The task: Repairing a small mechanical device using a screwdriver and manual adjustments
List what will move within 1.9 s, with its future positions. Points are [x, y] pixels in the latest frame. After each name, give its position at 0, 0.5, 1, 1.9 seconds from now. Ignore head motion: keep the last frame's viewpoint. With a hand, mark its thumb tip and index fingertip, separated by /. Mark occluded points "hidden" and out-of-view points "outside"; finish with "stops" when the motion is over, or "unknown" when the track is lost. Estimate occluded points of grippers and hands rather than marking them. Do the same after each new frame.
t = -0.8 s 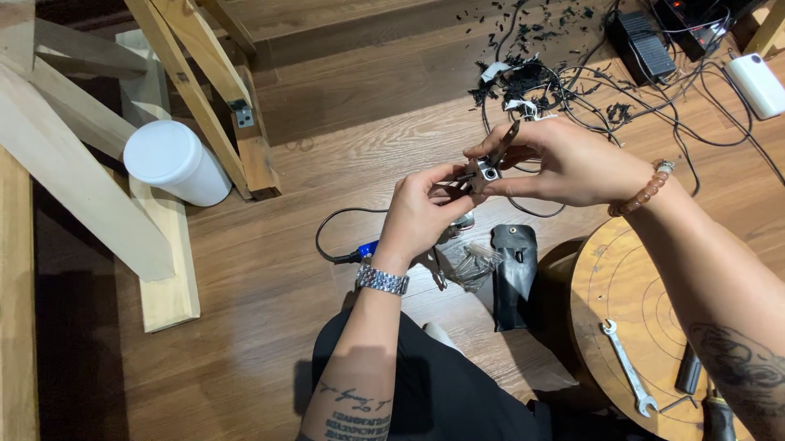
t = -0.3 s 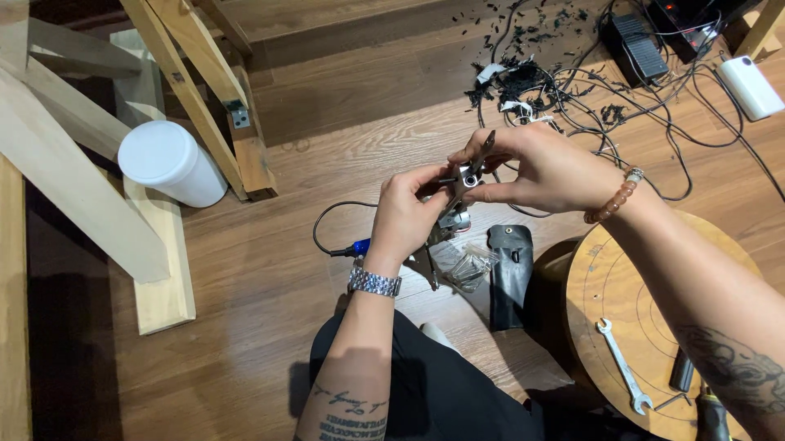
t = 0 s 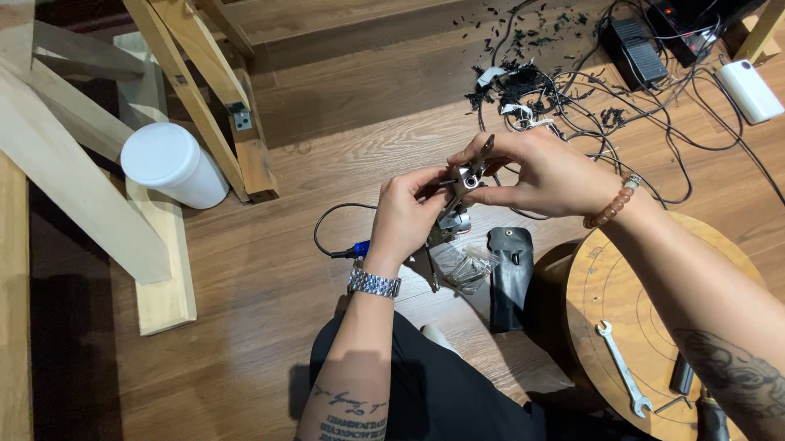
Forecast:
left hand: [449, 190]/[460, 169] [444, 190]/[456, 168] [443, 190]/[453, 167] [460, 203]/[460, 191]

